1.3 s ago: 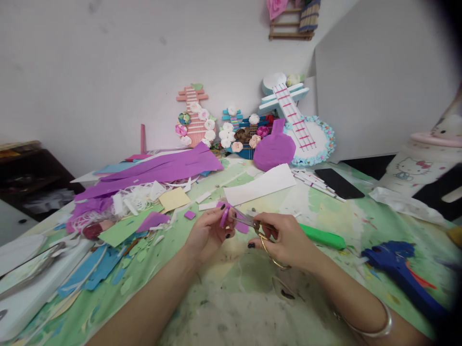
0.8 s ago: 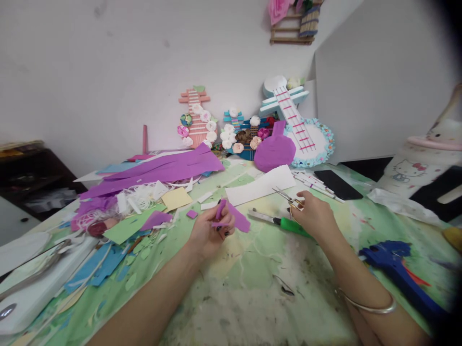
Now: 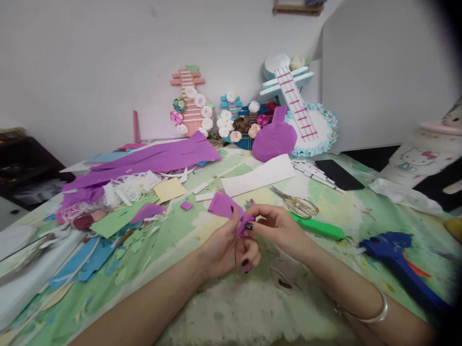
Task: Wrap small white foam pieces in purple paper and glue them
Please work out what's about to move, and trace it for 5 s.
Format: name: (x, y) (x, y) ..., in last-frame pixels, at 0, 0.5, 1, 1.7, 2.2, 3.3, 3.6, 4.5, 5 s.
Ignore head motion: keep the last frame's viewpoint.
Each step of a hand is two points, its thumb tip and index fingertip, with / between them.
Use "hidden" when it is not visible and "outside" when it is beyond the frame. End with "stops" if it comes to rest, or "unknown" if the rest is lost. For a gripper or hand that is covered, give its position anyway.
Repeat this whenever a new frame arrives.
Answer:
small purple paper wrap: (244, 223) (255, 210) (255, 210) (245, 226) (246, 224) stops
thin purple paper offcut: (248, 269) (232, 280) stops
left hand: (242, 208)/(246, 251) (254, 215)/(247, 226) (250, 221)/(250, 225) (228, 220)/(235, 217) (241, 227)/(242, 227) (244, 226)/(243, 223) (245, 226)/(244, 224) (245, 224)/(245, 224) (241, 225)/(243, 225)
right hand: (246, 224)/(245, 223) (252, 214)/(255, 214) (252, 216)/(254, 212) (251, 232)/(250, 223) (251, 229)/(253, 224) (247, 225)/(252, 222) (248, 225)/(250, 223) stops

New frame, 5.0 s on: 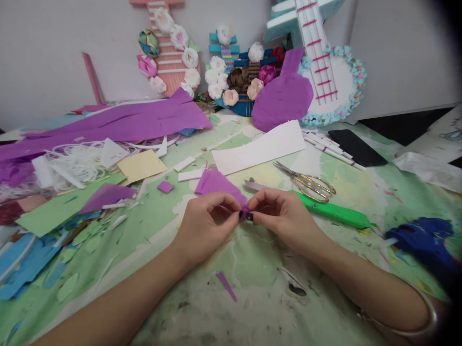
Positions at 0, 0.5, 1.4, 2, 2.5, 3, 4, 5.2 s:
right hand: (247, 216)/(249, 213) (247, 216)/(249, 213) (247, 215)/(247, 213) (251, 219)/(251, 210) (255, 220)/(251, 217) (254, 215)/(251, 208) (253, 208)/(243, 210) (255, 208)/(243, 212)

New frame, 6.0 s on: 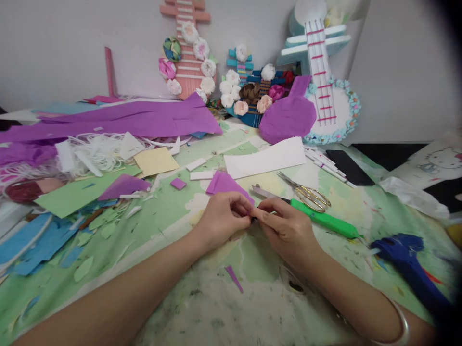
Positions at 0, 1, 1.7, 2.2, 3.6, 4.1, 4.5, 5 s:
small purple paper wrap: hidden (255, 212) (273, 233) (272, 233) (261, 232) (264, 228) (264, 221) (271, 231)
left hand: (249, 221)/(253, 215) (259, 220)/(255, 214) (275, 243)/(275, 233) (273, 240)/(264, 222) (260, 235)/(268, 228) (266, 233)/(268, 228) (275, 228)/(267, 222) (287, 239)/(274, 230)
right hand: (261, 213)/(250, 218) (274, 213)/(264, 212) (295, 228)/(293, 227) (286, 236)/(275, 238) (279, 240)/(274, 244) (280, 238)/(271, 238) (374, 239)/(358, 235) (392, 261)/(420, 262)

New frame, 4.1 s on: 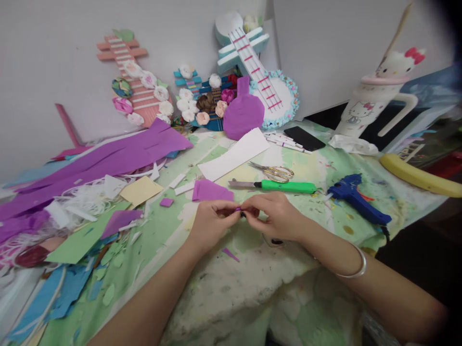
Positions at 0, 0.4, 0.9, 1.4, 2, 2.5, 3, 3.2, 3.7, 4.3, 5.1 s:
blue hot glue gun: (357, 197) (357, 197) (354, 193) (336, 210) (299, 246) (293, 246) (296, 248) (297, 248) (287, 256) (352, 186) (348, 192)
right hand: (251, 211)/(244, 213) (302, 187)/(293, 188) (344, 198)/(361, 191) unknown

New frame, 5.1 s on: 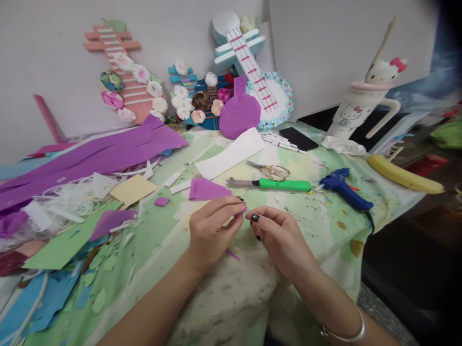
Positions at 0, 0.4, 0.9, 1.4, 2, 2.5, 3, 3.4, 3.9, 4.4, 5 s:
small purple paper wrap: (243, 211) (247, 217) (248, 218) (249, 218) (250, 219) (252, 216) (253, 215) (245, 208) (252, 212) (252, 214) (254, 217)
left hand: (239, 209)/(247, 210) (243, 214)/(253, 215) (245, 215)/(254, 216) (245, 217)/(254, 218) (245, 218)/(257, 217) (245, 218)/(254, 215) (245, 218)/(253, 215) (242, 211)/(248, 207) (258, 220)/(255, 214) (259, 221)/(252, 219) (260, 223)/(252, 221)
right hand: (252, 219)/(250, 220) (251, 223)/(249, 221) (255, 222)/(253, 221) (254, 222)/(254, 222) (256, 224)/(260, 226) (255, 223)/(260, 226) (256, 223)/(265, 229) (258, 221)/(267, 225) (259, 222)/(266, 194) (261, 222)/(273, 191) (266, 226)/(273, 198)

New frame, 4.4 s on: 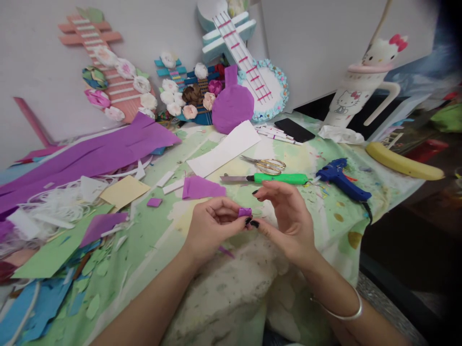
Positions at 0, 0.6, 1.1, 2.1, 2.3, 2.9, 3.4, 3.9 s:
small purple paper wrap: (245, 211) (246, 214) (248, 218) (241, 205) (249, 209) (249, 220) (242, 205) (227, 195)
left hand: (251, 219)/(244, 216) (252, 220)/(245, 218) (251, 223)/(249, 219) (245, 209)/(241, 200) (239, 202)/(238, 199) (252, 230)/(257, 204) (251, 215)/(248, 202) (232, 196)/(232, 184)
right hand: (254, 219)/(264, 187) (258, 223)/(264, 194) (256, 211)/(253, 216) (266, 203)/(260, 203) (269, 201)/(263, 200) (262, 209)/(257, 209) (282, 195)/(284, 197) (284, 197)/(281, 195)

